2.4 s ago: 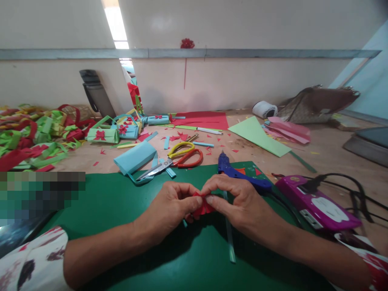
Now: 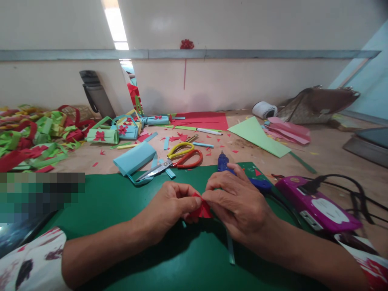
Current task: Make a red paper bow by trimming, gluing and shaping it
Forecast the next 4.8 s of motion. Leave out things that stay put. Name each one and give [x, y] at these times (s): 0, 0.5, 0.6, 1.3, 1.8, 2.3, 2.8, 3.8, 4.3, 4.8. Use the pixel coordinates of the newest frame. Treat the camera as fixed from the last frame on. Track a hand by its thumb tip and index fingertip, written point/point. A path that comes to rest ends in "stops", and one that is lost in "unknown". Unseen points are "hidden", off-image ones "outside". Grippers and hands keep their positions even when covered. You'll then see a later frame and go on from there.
left hand: [208, 202]/[203, 211] [207, 200]/[201, 209] [207, 200]/[201, 209] [204, 200]/[197, 210] [204, 201]/[200, 207] [205, 199]/[200, 203] [203, 202]/[197, 203] [207, 203]/[205, 212] [209, 206]/[206, 213] [212, 203]/[204, 209]
right hand: [212, 198]/[205, 206] [213, 197]/[203, 204] [213, 196]/[203, 204] [214, 195]/[203, 202] [216, 195]/[201, 200] [213, 196]/[200, 199] [212, 194]/[200, 198] [208, 197]/[209, 207] stops

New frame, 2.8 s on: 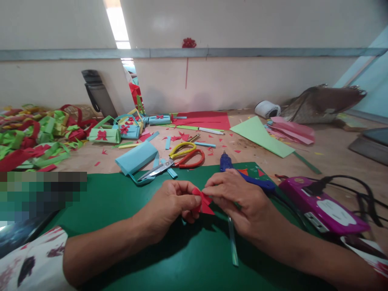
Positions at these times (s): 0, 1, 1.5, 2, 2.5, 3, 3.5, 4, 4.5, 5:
left hand: [206, 202]/[199, 204] [210, 203]/[208, 212] [212, 207]/[209, 214] [214, 204]/[207, 210] [212, 202]/[205, 208] [212, 203]/[206, 208] [211, 207]/[207, 211] [210, 207]/[206, 212] [212, 206]/[206, 209] [212, 209]/[206, 213]
right hand: [215, 194]/[203, 199] [211, 197]/[212, 207] [212, 200]/[213, 208] [211, 197]/[212, 206] [209, 189]/[211, 206] [209, 195]/[211, 207] [209, 199]/[213, 210] [208, 200]/[212, 210] [208, 198]/[213, 209] [210, 202]/[215, 210]

